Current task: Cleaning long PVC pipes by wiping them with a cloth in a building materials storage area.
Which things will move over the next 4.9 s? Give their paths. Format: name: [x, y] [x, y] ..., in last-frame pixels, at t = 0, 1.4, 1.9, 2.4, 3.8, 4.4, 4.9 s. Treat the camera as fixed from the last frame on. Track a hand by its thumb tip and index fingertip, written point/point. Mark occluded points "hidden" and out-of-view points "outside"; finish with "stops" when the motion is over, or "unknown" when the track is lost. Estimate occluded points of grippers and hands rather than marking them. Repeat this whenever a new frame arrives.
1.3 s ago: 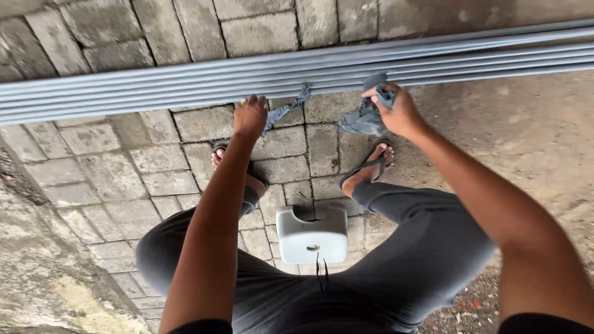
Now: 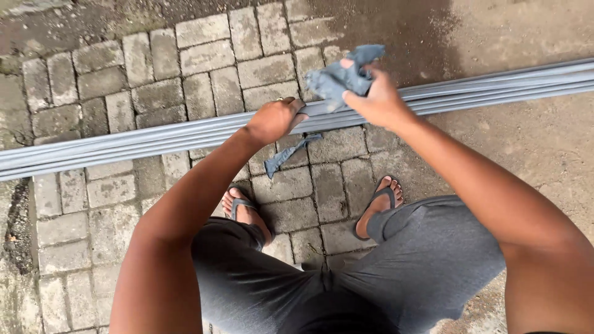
crumpled blue-grey wiping cloth: [342, 78] [303, 109] [309, 105] [291, 115] [337, 103] [310, 121] [310, 125]
long grey PVC pipe: [302, 126] [285, 111] [287, 109] [284, 116] [292, 110] [293, 124] [294, 129]
left hand: [303, 119]/[299, 111] [281, 117]/[276, 109] [274, 119]/[268, 111] [278, 124]/[274, 120] [251, 132]/[248, 126] [275, 140]/[270, 140] [280, 144]/[274, 145]
right hand: [343, 100]/[345, 82] [309, 111]/[297, 95] [311, 111]/[303, 95] [295, 125]/[286, 105] [333, 108]/[327, 94] [310, 127]/[303, 115] [310, 130]/[299, 114]

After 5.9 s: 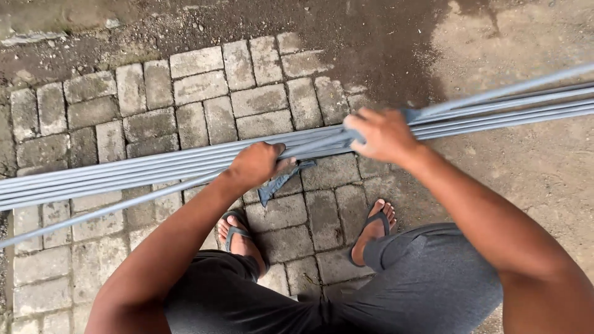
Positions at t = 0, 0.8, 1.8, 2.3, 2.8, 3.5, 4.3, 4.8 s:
crumpled blue-grey wiping cloth: [355, 135] [297, 166] [292, 170] [297, 160] [299, 160] [318, 153] [350, 169] [365, 141]
long grey PVC pipe: [302, 149] [284, 168] [269, 172] [242, 174] [201, 192] [198, 185] [198, 187] [198, 196]
left hand: [286, 168]/[273, 167] [276, 183]/[270, 182] [284, 181]/[276, 180] [286, 175]/[275, 174] [293, 170]/[280, 175] [276, 173]/[269, 174] [283, 179]/[276, 178] [291, 181]/[285, 180]
right hand: [354, 137]/[347, 126] [299, 172]/[284, 162] [298, 172]/[285, 162] [303, 160]/[291, 149] [304, 164]/[296, 157] [324, 154]/[306, 140] [346, 164]/[338, 149] [327, 165]/[313, 156]

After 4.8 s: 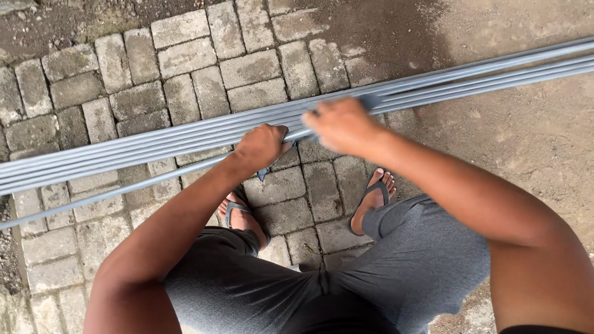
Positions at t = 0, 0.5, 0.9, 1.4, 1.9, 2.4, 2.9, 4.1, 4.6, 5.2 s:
crumpled blue-grey wiping cloth: [364, 104] [343, 118] [366, 78] [332, 64] [326, 88] [332, 99] [329, 117] [349, 101] [356, 99] [371, 91]
long grey PVC pipe: [190, 168] [185, 161] [180, 158] [178, 161] [177, 167] [178, 169] [178, 168] [202, 149] [261, 123] [277, 116]
left hand: [286, 150]/[280, 149] [280, 143]/[273, 142] [279, 128]/[268, 131] [296, 127]/[281, 121] [280, 139]/[286, 126] [291, 134]/[285, 131] [291, 135]/[286, 130] [277, 135]/[265, 135] [254, 140]/[248, 137] [252, 139]/[244, 138]
right hand: [324, 132]/[309, 122] [346, 126]/[329, 103] [367, 76]/[368, 50] [334, 79]/[351, 57] [319, 79]/[341, 71] [308, 111]/[341, 98] [332, 137]/[336, 118] [347, 101]/[336, 90] [362, 100]/[358, 88] [366, 91]/[371, 81]

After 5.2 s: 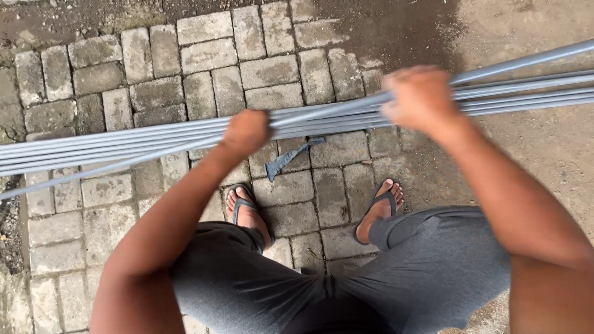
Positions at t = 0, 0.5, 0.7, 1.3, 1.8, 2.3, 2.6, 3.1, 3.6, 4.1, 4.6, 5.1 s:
crumpled blue-grey wiping cloth: [392, 100] [347, 125] [405, 113] [355, 121] [333, 127] [332, 135] [334, 143] [305, 137] [296, 143] [293, 141] [292, 131] [282, 125]
long grey PVC pipe: [297, 118] [306, 127] [296, 116] [308, 127] [309, 130] [302, 131] [300, 134] [302, 127] [298, 132] [294, 129] [296, 126] [304, 122]
left hand: [270, 138]/[261, 137] [292, 145]/[288, 143] [260, 138]/[252, 134] [302, 142]/[294, 142] [305, 142]/[299, 141] [302, 145]/[291, 140] [351, 178]/[332, 93] [281, 144]/[293, 127] [282, 147]/[296, 130] [267, 142]/[281, 128] [270, 141]/[278, 130] [261, 133]/[272, 126]
right hand: [387, 100]/[392, 90] [347, 130]/[344, 118] [410, 107]/[413, 99] [360, 126]/[362, 116] [338, 129]/[333, 118] [353, 128]/[335, 114] [357, 134]/[340, 116] [390, 120]/[389, 111] [375, 127]/[393, 131] [371, 130]/[384, 126] [367, 124]/[373, 121] [370, 120]/[377, 122]

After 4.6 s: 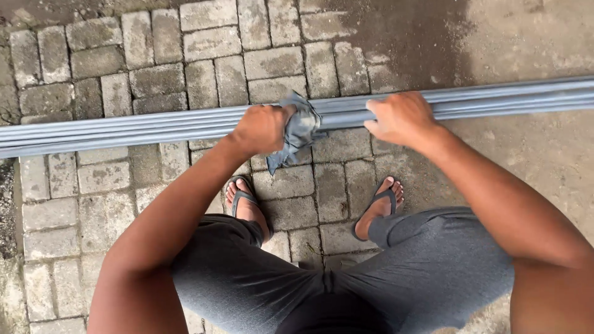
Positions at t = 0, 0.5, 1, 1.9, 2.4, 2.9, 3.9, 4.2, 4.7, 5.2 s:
crumpled blue-grey wiping cloth: [297, 127] [288, 120] [282, 119] [293, 130] [283, 122] [290, 129] [299, 134] [318, 145] stops
long grey PVC pipe: [302, 122] [310, 118] [305, 117] [297, 126] [302, 121] [297, 124] [295, 124] [295, 134] stops
left hand: [275, 136]/[283, 126] [266, 128]/[278, 121] [258, 128]/[271, 115] [266, 135]/[277, 124] [262, 131]/[271, 122] [266, 137]/[272, 130] [280, 134]/[286, 127] [296, 145]/[306, 138] [291, 143]/[308, 134] [290, 143]/[301, 142]
right hand: [373, 123]/[379, 120] [377, 119]/[383, 122] [378, 118]/[390, 123] [368, 126]/[378, 129] [380, 121]/[389, 126] [372, 121]/[379, 129] [362, 144]/[371, 146] [337, 149]/[348, 154] [338, 150]/[349, 152] [332, 150]/[341, 152]

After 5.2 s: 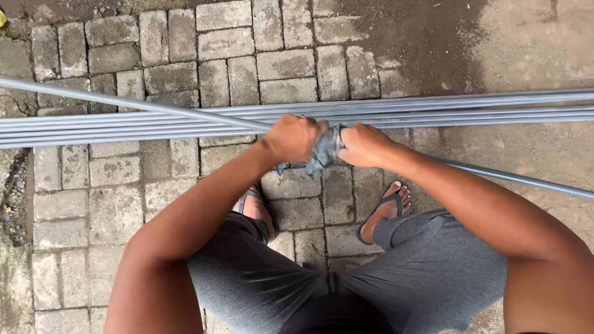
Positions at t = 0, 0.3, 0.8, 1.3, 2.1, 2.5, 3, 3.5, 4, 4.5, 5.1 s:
crumpled blue-grey wiping cloth: [325, 148] [282, 120] [284, 117] [283, 121] [319, 151] [296, 135] [269, 121] [262, 126] [277, 124] [282, 127] [293, 127]
long grey PVC pipe: [302, 135] [297, 121] [296, 119] [297, 119] [298, 136] [295, 129] [288, 121] [303, 126] [318, 124] [327, 129] [333, 129]
left hand: [299, 143]/[311, 142] [258, 123]/[271, 115] [259, 118]/[274, 113] [262, 121]/[273, 112] [295, 142]/[304, 140] [273, 126]/[277, 125] [255, 115]/[263, 111] [263, 132]/[254, 113] [275, 133]/[267, 113] [283, 135]/[273, 118] [294, 135]/[285, 115]
right hand: [341, 152]/[349, 155] [362, 140]/[374, 145] [361, 141]/[375, 150] [359, 142]/[369, 145] [335, 153]/[346, 158] [342, 150]/[348, 150] [345, 146]/[356, 154] [331, 139]/[337, 131] [349, 128]/[350, 123] [353, 146]/[354, 135] [359, 139]/[367, 133]

